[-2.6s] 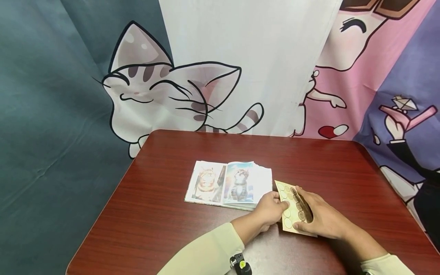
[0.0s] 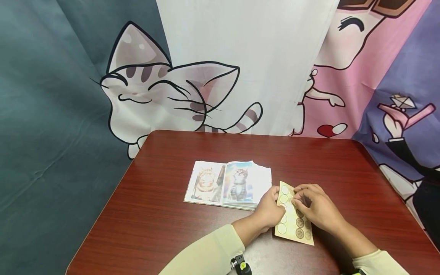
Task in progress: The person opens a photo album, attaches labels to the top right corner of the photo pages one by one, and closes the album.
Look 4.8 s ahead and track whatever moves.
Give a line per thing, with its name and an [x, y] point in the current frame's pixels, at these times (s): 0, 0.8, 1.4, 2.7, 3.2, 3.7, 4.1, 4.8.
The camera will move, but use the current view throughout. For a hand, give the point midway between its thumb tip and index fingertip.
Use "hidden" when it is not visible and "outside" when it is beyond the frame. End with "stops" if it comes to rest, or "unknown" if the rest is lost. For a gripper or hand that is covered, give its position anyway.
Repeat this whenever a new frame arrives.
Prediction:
round gold sticker: [292, 200] [292, 201] [292, 201] [296, 202] [294, 201] [294, 200] [291, 198] [282, 195]
left hand: [286, 202] [284, 200] [283, 199] [285, 197] [283, 197] [281, 201] [267, 205] [248, 212]
right hand: [296, 203] [296, 206] [296, 208] [301, 206] [300, 207] [299, 206] [295, 204] [286, 200]

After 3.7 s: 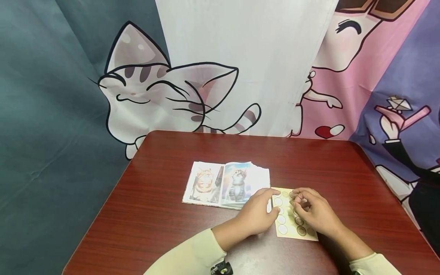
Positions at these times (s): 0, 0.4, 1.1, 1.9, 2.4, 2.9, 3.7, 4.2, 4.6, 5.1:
round gold sticker: [292, 201] [289, 199] [281, 196] [271, 186] [264, 181] [256, 178] [246, 174] [240, 172] [237, 171] [234, 168]
left hand: [279, 201] [266, 206] [247, 212] unknown
right hand: [297, 206] [294, 204] [285, 201] [275, 188] [267, 181] [258, 178] [249, 174] [244, 172] [240, 171] [235, 169]

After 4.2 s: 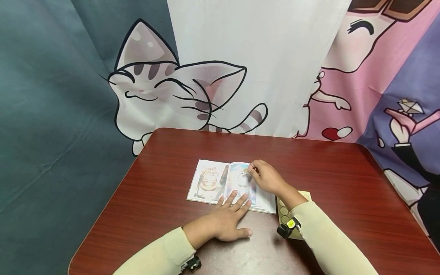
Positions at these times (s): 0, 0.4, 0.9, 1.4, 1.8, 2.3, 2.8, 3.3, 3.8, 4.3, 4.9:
round gold sticker: [245, 172] [243, 170] [239, 168] [236, 166] [233, 165] [232, 166] [228, 166] stops
right hand: [249, 171] [245, 170] [241, 169] [237, 167] [234, 165] [233, 164] [231, 162] [227, 162] [227, 163] [227, 167] [226, 168]

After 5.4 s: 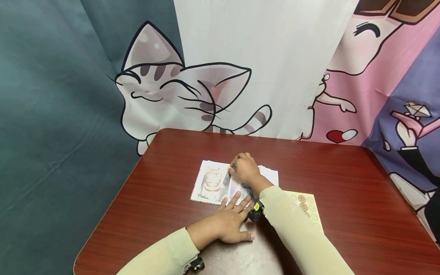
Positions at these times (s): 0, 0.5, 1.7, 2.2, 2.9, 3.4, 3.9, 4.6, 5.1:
right hand: [230, 168] [236, 164] [265, 174] [271, 178] [279, 184] [286, 188] [292, 192] [300, 197] [302, 202]

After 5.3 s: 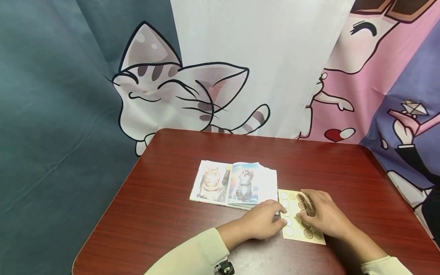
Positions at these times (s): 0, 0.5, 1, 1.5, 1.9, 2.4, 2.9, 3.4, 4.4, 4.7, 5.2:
yellow sticker sheet: [300, 217] [300, 217] [300, 217] [301, 217] [302, 219] [302, 220] [300, 220] [301, 224] stops
left hand: [287, 219] [291, 219] [291, 211] [286, 206] [285, 203] [287, 200] [287, 202] [288, 205] stops

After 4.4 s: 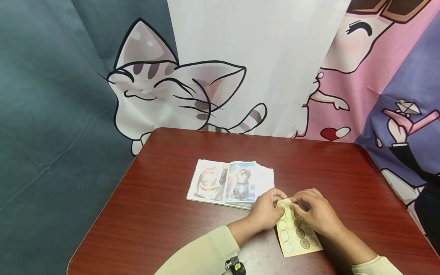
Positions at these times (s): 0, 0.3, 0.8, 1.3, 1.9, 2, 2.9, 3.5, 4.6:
round gold sticker: [290, 202] [290, 202] [290, 202] [293, 204] [297, 201] [297, 201] [294, 198] [292, 195] [285, 190]
left hand: [285, 206] [285, 206] [285, 205] [285, 203] [289, 199] [289, 197] [291, 203] [270, 201] [251, 215]
right hand: [292, 206] [293, 206] [294, 209] [298, 211] [303, 207] [303, 207] [299, 203] [298, 201] [289, 194]

